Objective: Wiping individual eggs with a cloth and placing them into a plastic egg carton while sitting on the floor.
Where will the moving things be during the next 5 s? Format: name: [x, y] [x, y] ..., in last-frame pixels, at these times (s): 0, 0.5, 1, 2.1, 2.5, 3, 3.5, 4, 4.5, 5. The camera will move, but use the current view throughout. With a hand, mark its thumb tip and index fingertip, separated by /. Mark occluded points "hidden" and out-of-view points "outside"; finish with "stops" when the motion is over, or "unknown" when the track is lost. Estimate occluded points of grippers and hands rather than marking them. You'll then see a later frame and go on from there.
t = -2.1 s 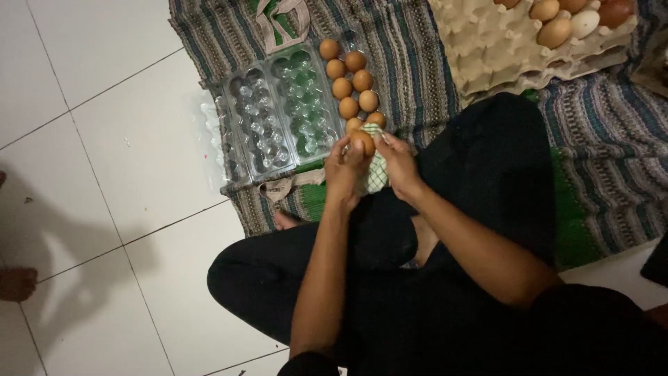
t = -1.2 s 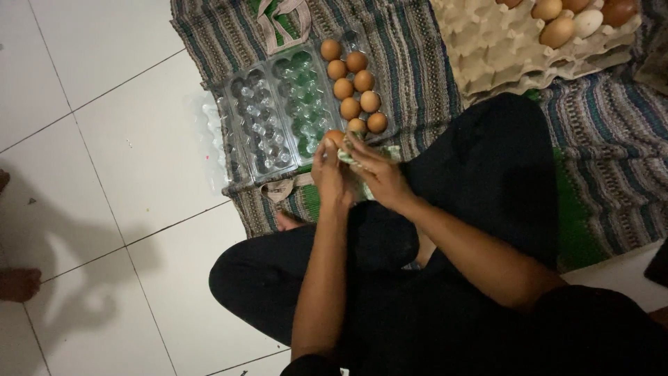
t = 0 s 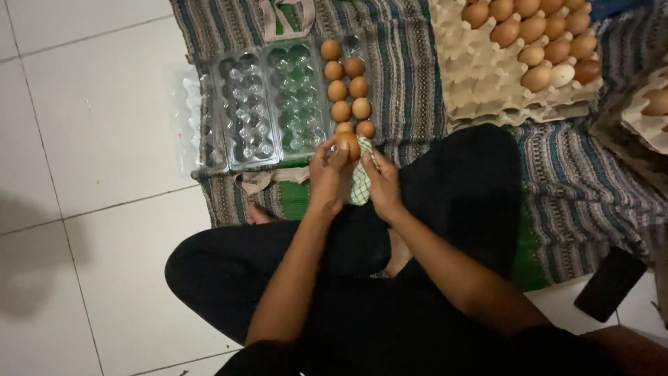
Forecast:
green checkered cloth: [359, 178] [355, 167] [346, 169] [374, 150] [377, 155] [401, 159] [449, 125] [469, 104] [460, 114] [416, 141]
brown egg: [348, 145] [354, 144] [345, 143] [340, 144] [339, 138] [357, 57] [371, 42] [368, 43] [364, 45] [360, 46]
left hand: [345, 140]/[338, 134] [354, 144]/[343, 133] [340, 140]/[336, 133] [328, 137]/[334, 141] [329, 131]/[328, 131] [363, 57]/[348, 48] [359, 50]/[357, 46] [355, 63]/[360, 39] [349, 49]/[355, 45] [334, 103]/[326, 88]
right hand: [362, 153]/[359, 142] [371, 141]/[363, 137] [357, 152]/[354, 140] [349, 160]/[344, 144] [371, 144]/[359, 145] [358, 158]/[356, 148] [357, 158]/[350, 160] [356, 158]/[348, 151] [351, 162]/[343, 152] [329, 179]/[332, 159]

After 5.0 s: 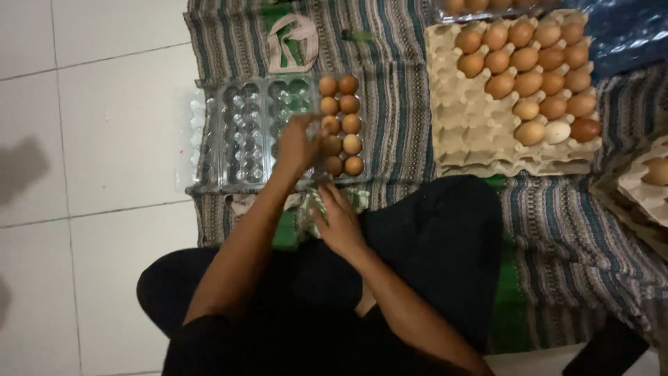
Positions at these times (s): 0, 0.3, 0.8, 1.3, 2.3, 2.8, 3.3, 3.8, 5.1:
green checkered cloth: [326, 208] [328, 207] [314, 222] stops
clear plastic egg carton: [328, 127] [328, 127] [328, 127] [328, 127] [329, 120] [346, 113] [351, 117] [354, 115] [392, 113]
clear plastic egg carton: [266, 132] [266, 132] [270, 126] [263, 124] [228, 107] [256, 122] [258, 121] [260, 132] [260, 132]
left hand: [325, 132]/[319, 116] [300, 183]/[304, 162] [297, 175]/[303, 170] [285, 172]/[286, 167] [252, 142]/[247, 136] [299, 156]/[289, 152] [313, 159]/[296, 142] [349, 167]/[335, 140] [398, 166]/[379, 127]
right hand: [311, 205]/[318, 185] [295, 225]/[300, 210] [318, 200]/[312, 192] [321, 200]/[314, 190] [311, 183]/[305, 166] [340, 160]/[348, 151] [370, 158]/[386, 148] [364, 156]/[380, 134] [399, 148]/[424, 136]

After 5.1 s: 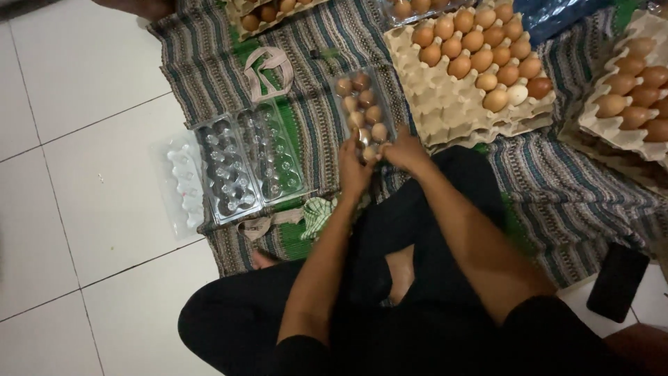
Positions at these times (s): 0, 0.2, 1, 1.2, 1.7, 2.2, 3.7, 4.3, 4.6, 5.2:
clear plastic egg carton: [364, 117] [364, 116] [382, 113] [385, 112] [388, 110] [392, 108] [391, 123] stops
clear plastic egg carton: [250, 160] [250, 160] [250, 160] [250, 160] [250, 160] [250, 160] [257, 157] [302, 146] [307, 149] [309, 148]
left hand: [383, 160]/[357, 130] [382, 161]/[357, 131] [392, 154]/[374, 128] [396, 155]/[376, 128] [389, 143]/[378, 124] [379, 138]/[385, 127] [269, 186]/[249, 179] [274, 179]/[253, 175] [269, 182]/[249, 175] [270, 185]/[253, 181]
right hand: [380, 144]/[398, 129] [379, 147]/[403, 133] [391, 151]/[412, 129] [388, 152]/[409, 133] [388, 156]/[397, 149] [382, 159]/[391, 150] [302, 175]/[305, 163] [340, 163]/[343, 156] [353, 157]/[355, 151] [358, 159]/[363, 149]

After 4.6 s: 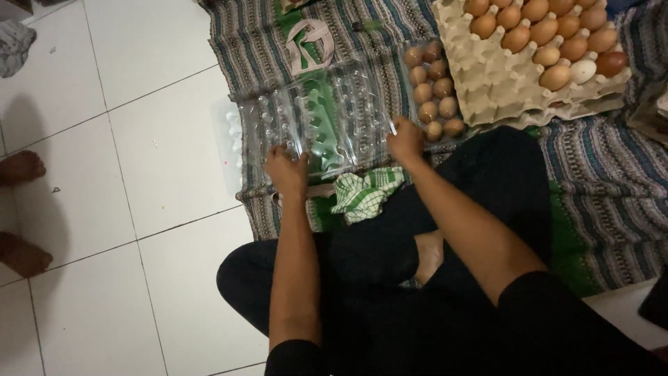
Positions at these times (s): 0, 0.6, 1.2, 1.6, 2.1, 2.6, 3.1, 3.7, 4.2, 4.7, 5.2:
green checkered cloth: [364, 193] [364, 193] [354, 193] [326, 211] [311, 239] [311, 239] [353, 212] [375, 190] [374, 188] [375, 176] [368, 171]
brown egg: [483, 25] [483, 25] [483, 25] [483, 25] [418, 44] [433, 17] [362, 92] [316, 152] [319, 152] [323, 149] [325, 142]
left hand: [304, 154]/[285, 147] [304, 159]/[289, 154] [312, 158]/[291, 147] [407, 95]/[396, 80] [422, 93]/[409, 58] [429, 63]/[414, 45] [343, 145]/[349, 134] [344, 152]/[342, 147] [342, 153]/[345, 149] [343, 152]/[350, 149] [345, 157]/[337, 150]
right hand: [389, 134]/[392, 129] [395, 137]/[400, 127] [355, 218]/[354, 194] [342, 225]/[348, 213] [351, 223]/[358, 213] [349, 214]/[354, 208] [348, 205]/[340, 187] [380, 178]/[386, 168] [385, 168]/[379, 158] [377, 164]/[378, 149] [365, 179]/[364, 164]

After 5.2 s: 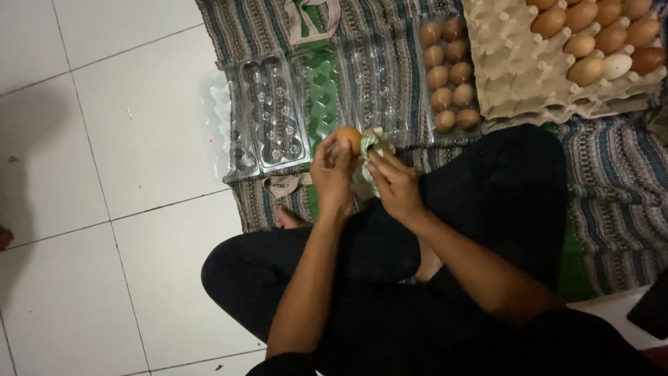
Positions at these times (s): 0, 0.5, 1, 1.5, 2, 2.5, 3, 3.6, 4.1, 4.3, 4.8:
green checkered cloth: [371, 159] [371, 159] [368, 165] [369, 169] [379, 167] [382, 166] [379, 166] [379, 165] [376, 165] [377, 167] [381, 166]
brown egg: [348, 141] [348, 140] [348, 141] [346, 143] [363, 146] [372, 150] [368, 148] [369, 151] [363, 145] [366, 147] [372, 149]
left hand: [346, 141]/[337, 131] [340, 138]/[337, 133] [342, 139]/[337, 133] [342, 138]/[337, 134] [357, 139]/[351, 134] [376, 147]/[364, 132] [368, 144]/[357, 133] [369, 144]/[356, 136] [356, 139]/[351, 134] [362, 140]/[356, 131] [378, 145]/[370, 129]
right hand: [366, 166]/[365, 149] [369, 164]/[367, 147] [372, 161]/[370, 144] [369, 163]/[366, 148] [380, 149]/[382, 137] [385, 141]/[382, 132] [384, 141]/[380, 132] [384, 141]/[380, 132] [380, 147]/[377, 134] [380, 144]/[380, 132] [386, 138]/[383, 127]

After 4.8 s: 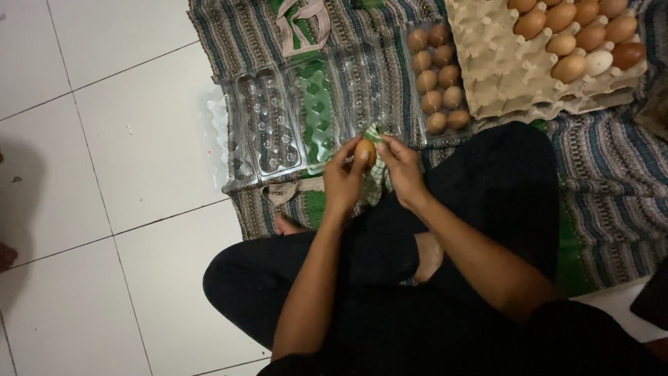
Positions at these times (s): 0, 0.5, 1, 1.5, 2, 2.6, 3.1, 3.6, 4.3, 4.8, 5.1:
green checkered cloth: [375, 169] [374, 170] [374, 169] [362, 165] [361, 167] [360, 169] [360, 170] [361, 169] [360, 167] [361, 169] [369, 167]
brown egg: [364, 153] [365, 155] [364, 152] [340, 143] [342, 144] [340, 144] [340, 146] [341, 144] [339, 143] [339, 144] [356, 147]
left hand: [370, 149]/[362, 133] [372, 153]/[364, 137] [363, 148]/[353, 141] [336, 137]/[328, 134] [341, 140]/[331, 130] [340, 140]/[330, 131] [337, 141]/[329, 134] [338, 137]/[330, 132] [336, 137]/[328, 132] [338, 138]/[331, 129] [353, 140]/[340, 131]
right hand: [378, 142]/[375, 132] [378, 144]/[375, 135] [378, 144]/[375, 136] [364, 161]/[359, 147] [362, 158]/[358, 143] [362, 156]/[356, 142] [362, 164]/[358, 149] [364, 160]/[359, 146] [364, 160]/[358, 148] [362, 159]/[358, 146] [373, 146]/[373, 135]

